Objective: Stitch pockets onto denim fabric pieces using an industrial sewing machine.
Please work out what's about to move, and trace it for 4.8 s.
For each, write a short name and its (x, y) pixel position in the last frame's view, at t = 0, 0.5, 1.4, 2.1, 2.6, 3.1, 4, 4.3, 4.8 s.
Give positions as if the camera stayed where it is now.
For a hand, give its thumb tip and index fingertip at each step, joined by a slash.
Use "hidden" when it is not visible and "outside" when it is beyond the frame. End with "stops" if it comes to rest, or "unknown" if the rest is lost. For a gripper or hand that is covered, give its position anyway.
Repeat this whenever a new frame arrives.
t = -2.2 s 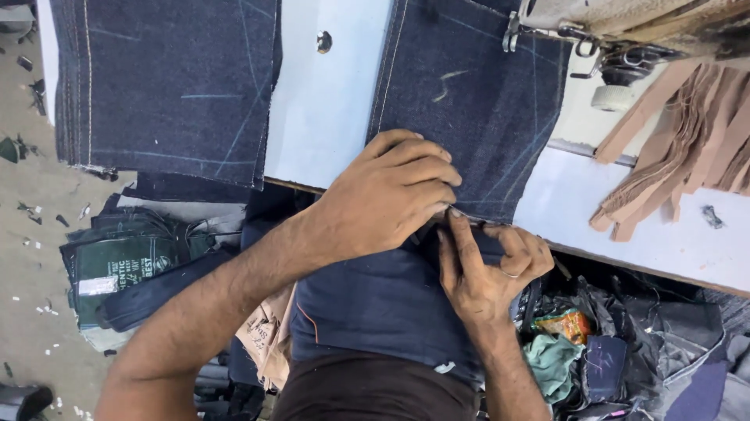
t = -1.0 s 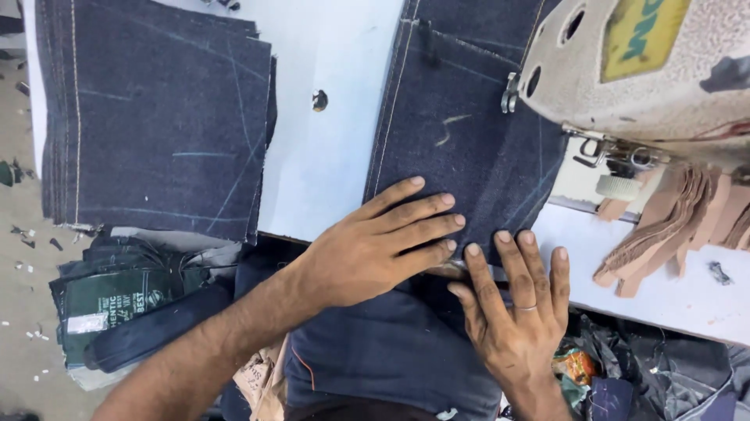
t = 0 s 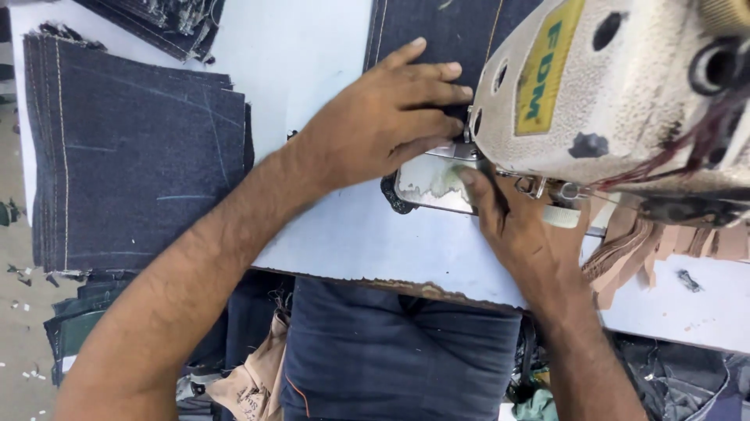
denim pocket piece with yellow mark: (445, 47) outside (407, 72) (411, 62) outside (441, 18) stops
left hand: (443, 148)/(451, 130) (454, 101)/(470, 83) outside (374, 27)/(365, 30) (476, 24)/outside (453, 243)/(472, 215) (447, 325)/(465, 314) stops
right hand: (467, 176)/(484, 151) (475, 154)/(493, 129) (444, 209)/(462, 176) (489, 230)/(490, 213) unknown

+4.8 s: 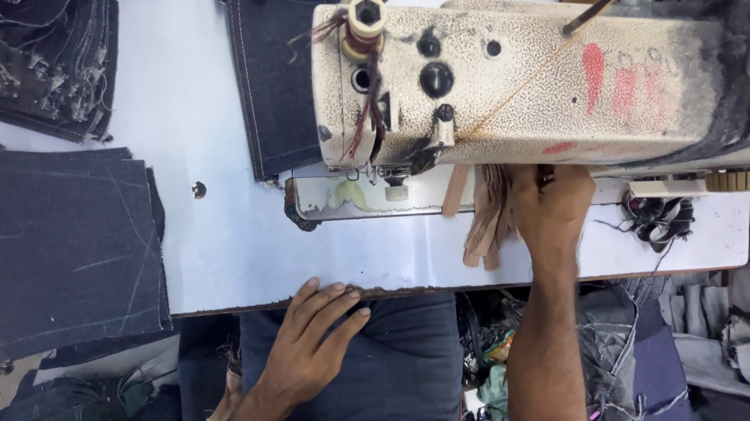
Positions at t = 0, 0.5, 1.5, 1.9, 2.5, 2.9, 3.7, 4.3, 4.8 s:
tan fabric strip: hidden hidden hidden hidden (484, 193) (404, 272) (326, 252) (315, 269) (319, 261)
left hand: (351, 328)/(362, 315) (351, 326)/(362, 313) (380, 299)/(396, 277) (470, 157)/(472, 139) (457, 216)/(443, 208) (371, 280)/(384, 278) (315, 219)/(318, 197) outside outside
right hand: (525, 157)/(530, 157) (496, 145)/(534, 127) (526, 154)/(528, 141) (520, 154)/(519, 145) (506, 194)/(515, 163) (437, 277)/(429, 265) (328, 268)/(328, 251) (309, 298)/(314, 254) (316, 287)/(322, 244)

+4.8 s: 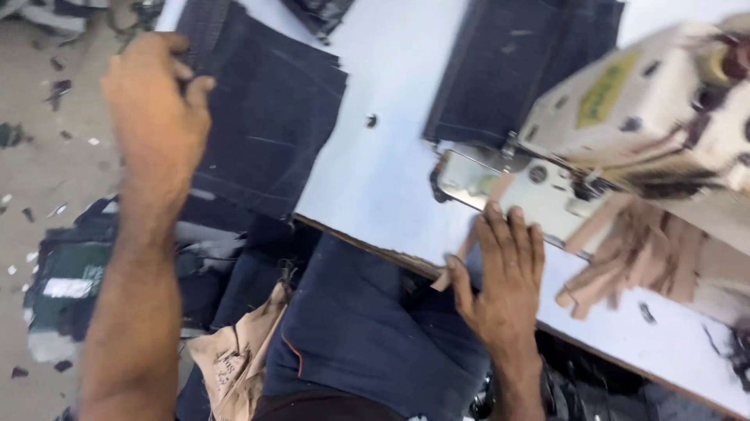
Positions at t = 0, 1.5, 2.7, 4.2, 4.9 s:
denim pocket piece with chalk lines: (258, 111) (390, 246) (465, 240) (456, 227) (457, 216)
tan fabric strip: (471, 234) (487, 228) (516, 182) hidden hidden
left hand: (210, 87)/(185, 54) (414, 216)/(430, 216) (500, 183)/(511, 175) (478, 219)/(498, 186) (482, 205)/(501, 167)
right hand: (455, 255)/(482, 220) (466, 253)/(492, 214) (461, 275)/(480, 235) (548, 257)/(568, 234) (494, 209)/(515, 177)

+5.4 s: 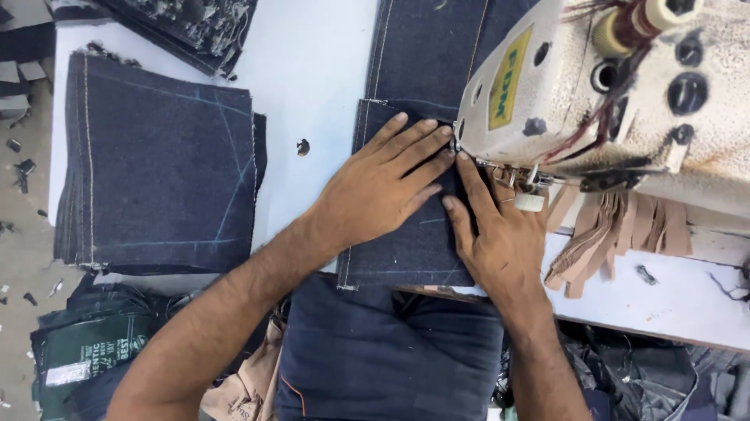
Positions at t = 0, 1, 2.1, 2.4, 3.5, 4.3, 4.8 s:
denim pocket piece with chalk lines: (422, 201) (440, 174) (424, 189) (422, 191) (417, 171) (428, 106) (432, 73)
tan fabric strip: hidden (431, 232) (407, 281) (406, 282) hidden hidden hidden
left hand: (438, 193)/(447, 151) (425, 235)/(436, 203) (405, 283)/(407, 268) (402, 285)/(405, 269) (398, 266)/(415, 250) (415, 211)/(429, 192) (427, 169)/(436, 149)
right hand: (450, 197)/(465, 159) (411, 302)/(421, 275) (407, 304)/(422, 284) (409, 304)/(423, 286) (419, 293)/(434, 256) (432, 241)/(447, 204) (439, 197)/(460, 154)

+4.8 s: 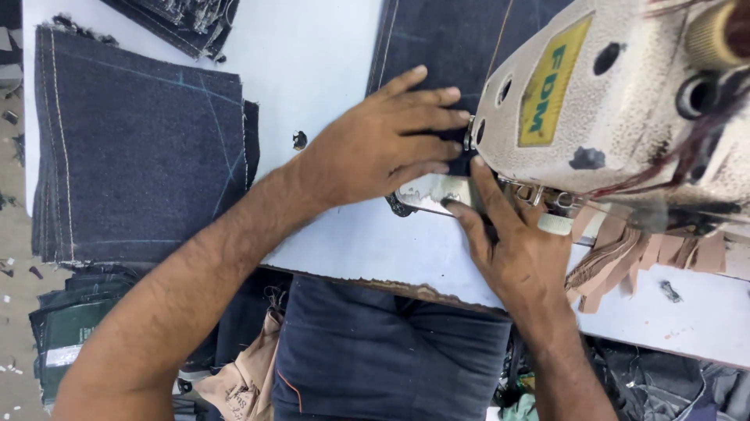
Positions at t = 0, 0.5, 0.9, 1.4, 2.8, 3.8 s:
denim pocket piece with chalk lines: (451, 64) (473, 34) (476, 9) (470, 8) (451, 33) (451, 33)
left hand: (439, 176)/(451, 154) (450, 136)/(459, 116) (439, 107)/(442, 85) (426, 84)/(439, 64) (448, 308)/(461, 293) (488, 345)/(502, 322)
right hand: (452, 208)/(478, 162) (459, 182)/(484, 158) (535, 249)/(558, 236) (654, 201)/(672, 208) (660, 193)/(685, 204) outside

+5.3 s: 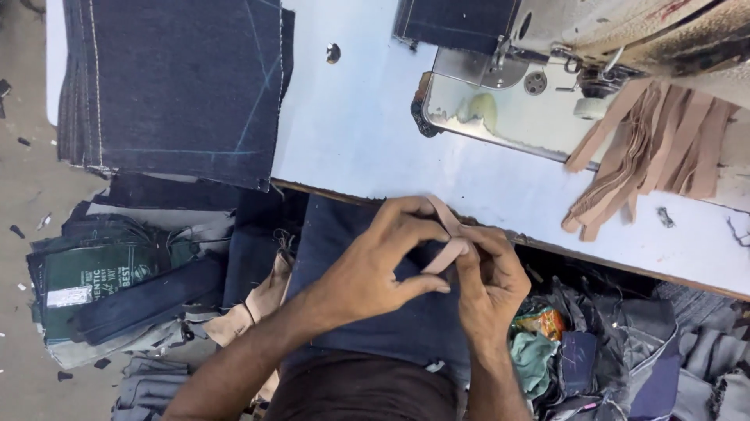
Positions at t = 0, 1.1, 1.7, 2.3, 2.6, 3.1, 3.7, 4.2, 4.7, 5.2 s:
denim pocket piece with chalk lines: (182, 82) (182, 82) (182, 82) (182, 82) (182, 82) (215, 73) (219, 75) (341, 158) (439, 163) (470, 191)
tan fabric strip: (445, 251) (477, 167) (480, 159) (487, 148) (482, 149) (485, 148) (482, 149) (488, 153) (524, 90) (526, 93)
tan fabric strip: (445, 215) (523, 265) (530, 140) (593, 220) (592, 223) (591, 221) (586, 227) hidden hidden hidden
left hand: (442, 292)/(445, 233) (507, 117)/(498, 80) (488, 116)/(506, 87) (441, 106)/(464, 81) (135, 7)/outside (141, 12)/outside (144, 35)/outside (276, 132)/(222, 98) (463, 110)/(482, 41) (505, 123)/(526, 109)
right hand: (464, 246)/(466, 230) (555, 229)/(548, 215) (478, 162)/(504, 126) (486, 157)/(495, 124) (473, 165)/(497, 122) (475, 166)/(499, 124) (473, 165)/(492, 129) (489, 171)/(511, 138) (518, 211)/(525, 159) (493, 204)/(515, 177)

